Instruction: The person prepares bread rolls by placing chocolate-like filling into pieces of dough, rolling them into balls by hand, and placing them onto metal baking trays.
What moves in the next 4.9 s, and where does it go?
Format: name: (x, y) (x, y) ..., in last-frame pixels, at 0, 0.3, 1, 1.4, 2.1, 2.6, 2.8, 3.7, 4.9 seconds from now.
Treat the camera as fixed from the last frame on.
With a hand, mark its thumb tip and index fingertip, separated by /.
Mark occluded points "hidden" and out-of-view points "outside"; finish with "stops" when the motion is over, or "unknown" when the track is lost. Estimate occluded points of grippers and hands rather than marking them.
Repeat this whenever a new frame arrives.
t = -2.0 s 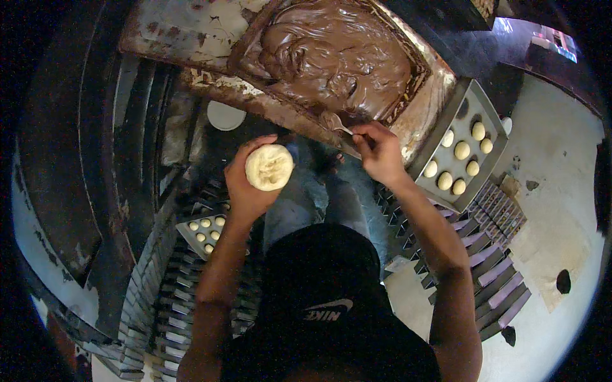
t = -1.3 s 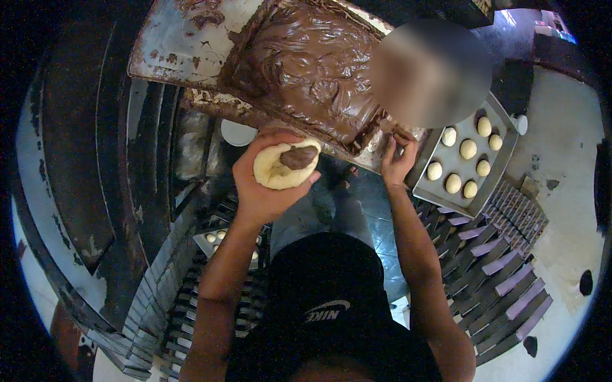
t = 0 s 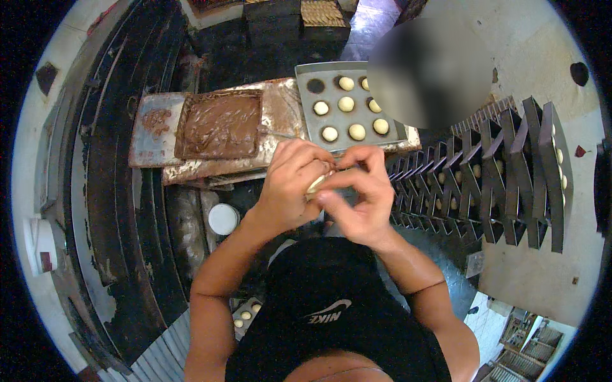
metal spoon: (277, 135) (277, 135) (277, 135) (277, 135) (277, 135) (277, 135) (277, 135) (279, 132) (241, 145)
pale dough ball: (316, 184) (306, 218) (452, 185) (451, 161) (353, 102) (315, 86) stops
pale dough ball: (346, 83) (346, 83) (346, 83) (346, 83) (346, 83) (344, 87) (328, 100) (240, 182) (197, 158)
left hand: (331, 180)/(326, 169) (318, 209)/(328, 205) (443, 202)/(445, 194) (451, 151)/(441, 126) (294, 121)/(295, 121) (305, 106)/(303, 103) (332, 103)/(329, 104) (251, 182)/(238, 167) (210, 156)/(197, 148)
right hand: (327, 187)/(334, 180) (308, 229)/(310, 186) (461, 172)/(450, 162) (459, 155)/(449, 149) (304, 97)/(302, 84) (343, 90)/(348, 86) (339, 112)/(339, 114) (287, 139)/(284, 131) (251, 143)/(246, 141)

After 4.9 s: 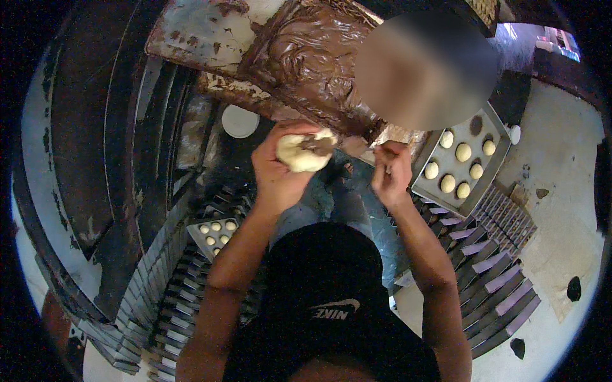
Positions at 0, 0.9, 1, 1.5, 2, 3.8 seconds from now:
metal spoon: (367, 148) (397, 138) stops
pale dough ball: (305, 151) (448, 271) (452, 274) (426, 327) (379, 345) hidden
left hand: (326, 159)/(312, 127) (445, 260)/(470, 245) (449, 268)/(472, 253) (434, 317)/(460, 314) (390, 349)/(390, 343) (459, 176)/(455, 169)
right hand: (378, 154)/(377, 151) (462, 261)/(467, 258) (456, 272)/(463, 268) (426, 327)/(432, 331) (400, 355)/(406, 348) (479, 142)/(478, 135)

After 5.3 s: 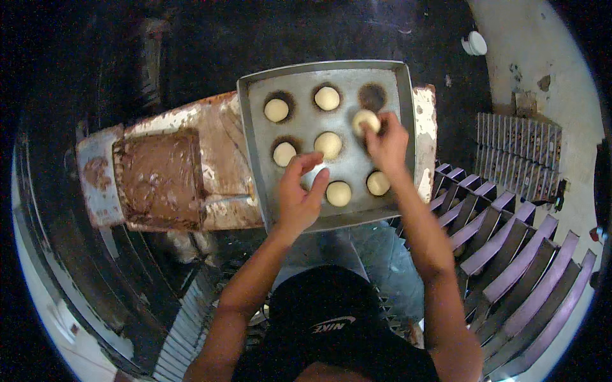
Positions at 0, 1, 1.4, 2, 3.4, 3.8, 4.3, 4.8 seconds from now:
metal spoon: (228, 197) (223, 191) (187, 208) (138, 260) (226, 202) stops
pale dough ball: (365, 122) (199, 281) (152, 263) (133, 260) outside outside outside outside
left hand: (323, 173)/(316, 156) (213, 282)/(197, 268) (164, 261)/(147, 251) (144, 262)/(130, 247) (292, 375)/(283, 378) outside outside outside
right hand: (367, 128)/(376, 122) (235, 197)/(236, 187) (199, 217)/(192, 212) (142, 257)/(139, 256) outside outside outside outside

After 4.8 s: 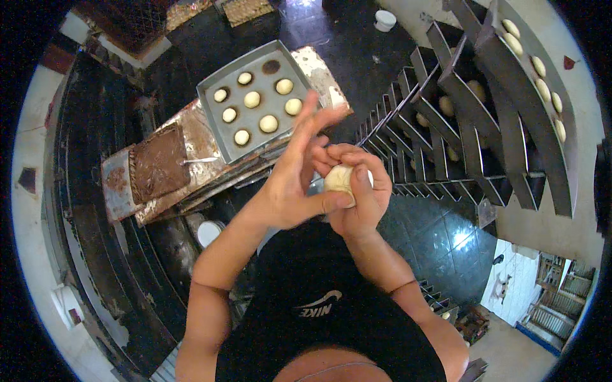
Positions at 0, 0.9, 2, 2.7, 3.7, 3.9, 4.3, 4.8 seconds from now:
metal spoon: (200, 160) (200, 160) (200, 160) (200, 160) (186, 173) (186, 176) (143, 200) (197, 160)
pale dough ball: (344, 183) hidden (269, 65) stops
pale dough ball: (284, 86) (284, 86) (284, 86) (279, 157) (165, 220) (166, 222) (153, 209) (153, 209)
left hand: (347, 194)/(335, 116) (258, 102)/(259, 103) (255, 76)/(251, 76) (271, 146)/(271, 145) (166, 215)/(156, 211) (166, 215)/(156, 210) (150, 204)/(143, 199) (155, 203)/(142, 196)
right hand: (358, 168)/(338, 154) (270, 72)/(269, 70) (268, 70)/(265, 62) (277, 134)/(275, 143) (189, 173)/(184, 173) (188, 172)/(183, 172) (142, 194)/(139, 192) (195, 167)/(194, 163)

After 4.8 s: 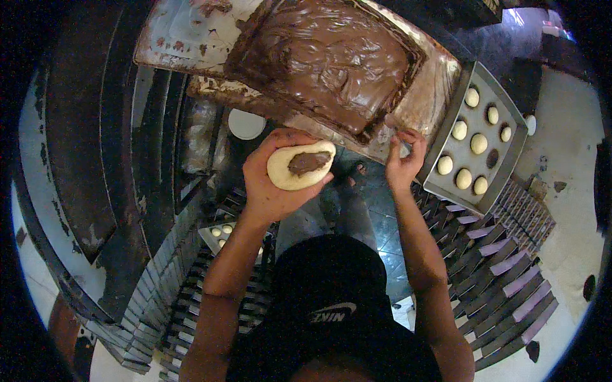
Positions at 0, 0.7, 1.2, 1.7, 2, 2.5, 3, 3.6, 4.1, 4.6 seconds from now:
pale dough ball: (300, 165) (470, 271) (446, 331) (434, 364) (462, 348) (480, 315) (480, 214) (489, 183) (493, 158) (493, 158)
pale dough ball: (480, 185) (480, 185) (480, 185) (480, 185) (480, 185) (480, 185) (480, 185) (480, 185) (478, 186) (445, 255)
left hand: (329, 177)/(311, 141) (472, 277)/(495, 262) (462, 344)/(456, 334) (435, 381)/(455, 373) (447, 358)/(461, 358) (482, 327)/(508, 289) (478, 213)/(475, 197) (465, 182)/(461, 172) (479, 198)/(480, 191) (442, 257)/(449, 236)
right hand: (391, 141)/(394, 135) (473, 289)/(485, 289) (455, 347)/(468, 324) (446, 377)/(461, 365) (471, 355)/(476, 348) (489, 318)/(491, 314) (491, 207)/(487, 200) (498, 142)/(514, 135) (477, 189)/(480, 188) (460, 260)/(459, 256)

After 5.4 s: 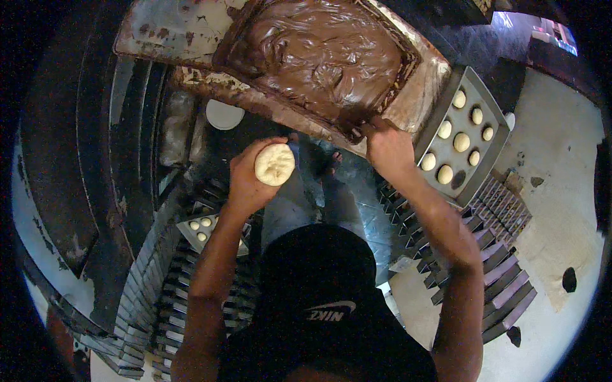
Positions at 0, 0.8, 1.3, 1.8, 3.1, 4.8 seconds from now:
metal spoon: (363, 126) (305, 157) (380, 134) stops
pale dough ball: (274, 164) (275, 150) (322, 190) (447, 287) (403, 365) (468, 182)
left hand: (290, 170)/(278, 142) (305, 162)/(286, 126) (347, 195)/(345, 169) (444, 274)/(463, 262) (406, 377)/(425, 369) (430, 187)/(435, 180)
right hand: (376, 140)/(369, 132) (330, 157)/(325, 150) (379, 154)/(384, 144) (444, 285)/(457, 284) (420, 369)/(426, 362) (466, 179)/(478, 164)

